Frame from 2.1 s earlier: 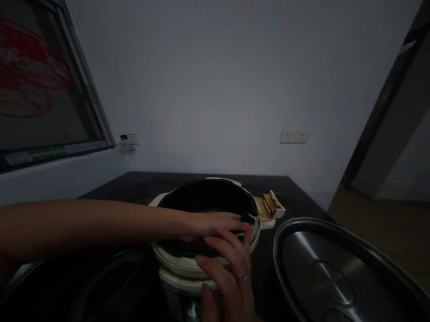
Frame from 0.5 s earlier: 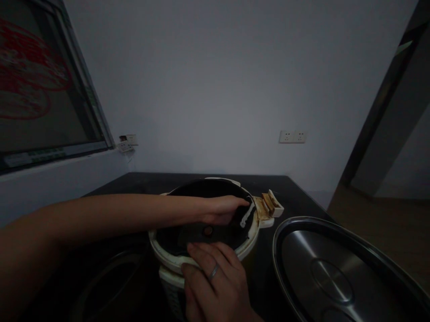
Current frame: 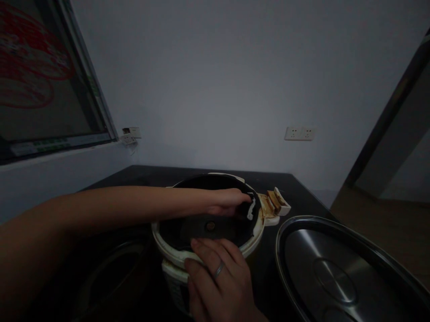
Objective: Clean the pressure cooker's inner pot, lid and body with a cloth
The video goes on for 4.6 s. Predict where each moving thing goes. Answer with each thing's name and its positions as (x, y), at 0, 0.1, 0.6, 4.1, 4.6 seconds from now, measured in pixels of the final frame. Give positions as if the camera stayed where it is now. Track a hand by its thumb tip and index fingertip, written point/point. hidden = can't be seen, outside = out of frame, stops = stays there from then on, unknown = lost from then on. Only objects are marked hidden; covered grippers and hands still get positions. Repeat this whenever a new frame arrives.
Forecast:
dark cleaning cloth with white edge: (246, 209) (243, 214) (214, 224) (219, 219) (229, 226)
left hand: (252, 205)/(256, 207) (251, 212)/(254, 216) (204, 236)/(227, 228) (227, 224)/(221, 216) (221, 245)/(220, 249)
right hand: (195, 271)/(185, 264) (195, 271)/(185, 264) (197, 262)/(186, 261) unknown

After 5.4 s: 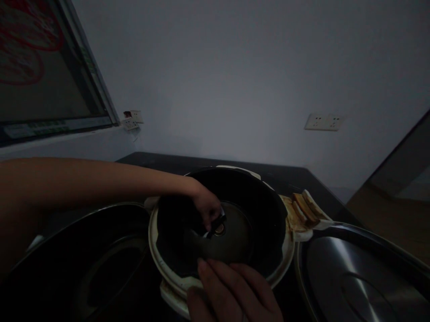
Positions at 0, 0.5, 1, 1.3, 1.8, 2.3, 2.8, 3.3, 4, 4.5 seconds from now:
dark cleaning cloth with white edge: (214, 225) (225, 215) (207, 220) (203, 237) (228, 243) (253, 232) (250, 234) (210, 239) (223, 213) (239, 220)
left hand: (208, 232)/(204, 225) (217, 218)/(224, 218) (195, 225)/(200, 219) (186, 243)/(189, 239) (204, 275)/(208, 270) (245, 255)/(246, 254) (240, 252)/(243, 251) (197, 249)/(192, 249) (234, 222)/(228, 220) (227, 230)/(242, 220)
right hand: (200, 280)/(190, 290) (200, 279)/(191, 291) (199, 276)/(189, 288) (197, 276)/(190, 290) (197, 281)/(189, 291) (200, 281)/(188, 287) (202, 290)/(189, 293) (204, 296)/(188, 294) (209, 304)/(191, 296) (208, 312)/(192, 299)

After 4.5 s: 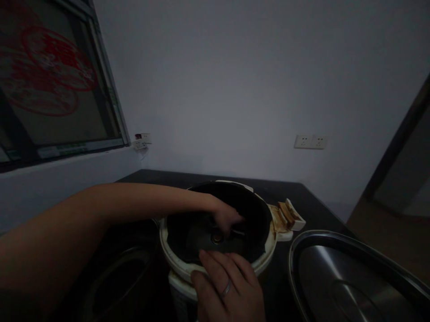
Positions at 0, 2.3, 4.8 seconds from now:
dark cleaning cloth with white edge: (235, 228) (170, 197) (243, 185)
left hand: (224, 237)/(238, 229) (164, 207)/(173, 191) (248, 185)/(249, 185)

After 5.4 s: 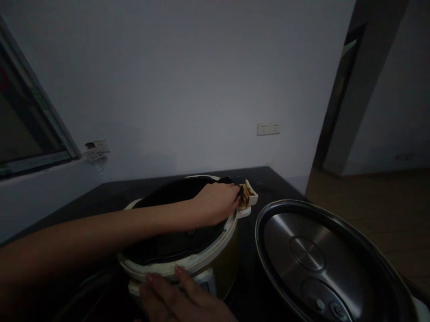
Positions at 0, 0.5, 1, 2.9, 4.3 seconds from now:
dark cleaning cloth with white edge: (232, 187) (234, 187) (244, 206) (119, 215) outside
left hand: (241, 199)/(237, 198) (238, 192)/(232, 194) (241, 228)/(248, 221) (110, 227)/(126, 205) outside

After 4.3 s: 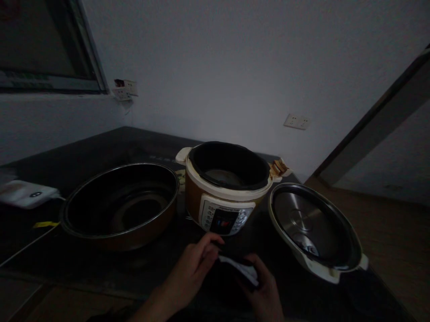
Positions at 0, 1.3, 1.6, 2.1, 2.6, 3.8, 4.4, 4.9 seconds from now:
dark cleaning cloth with white edge: (235, 268) (206, 193) (198, 226) (207, 200) (206, 225) (238, 234) (203, 226) (191, 204)
left hand: (218, 248)/(224, 246) (184, 227)/(185, 211) (181, 227)/(182, 210) (185, 229)/(184, 212) (186, 230)/(185, 214) (190, 231)/(190, 216) (189, 232)/(187, 215) (180, 227)/(178, 209)
right hand: (237, 269)/(239, 261) (191, 209)/(183, 187) (193, 241)/(181, 226) (209, 216)/(192, 200) (208, 241)/(194, 228) (240, 245)/(223, 240) (209, 245)/(196, 233) (185, 215)/(179, 204)

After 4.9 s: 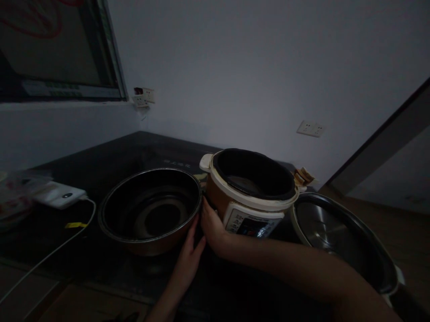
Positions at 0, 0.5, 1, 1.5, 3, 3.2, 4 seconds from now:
dark cleaning cloth with white edge: (210, 210) (218, 205) (208, 205) (215, 197) hidden hidden (203, 185)
right hand: (205, 221)/(198, 210) (223, 229)/(214, 209) (203, 223)/(199, 207) (213, 222)/(207, 202) (229, 189)/(232, 182) (231, 188)/(234, 185) (241, 202)/(243, 193)

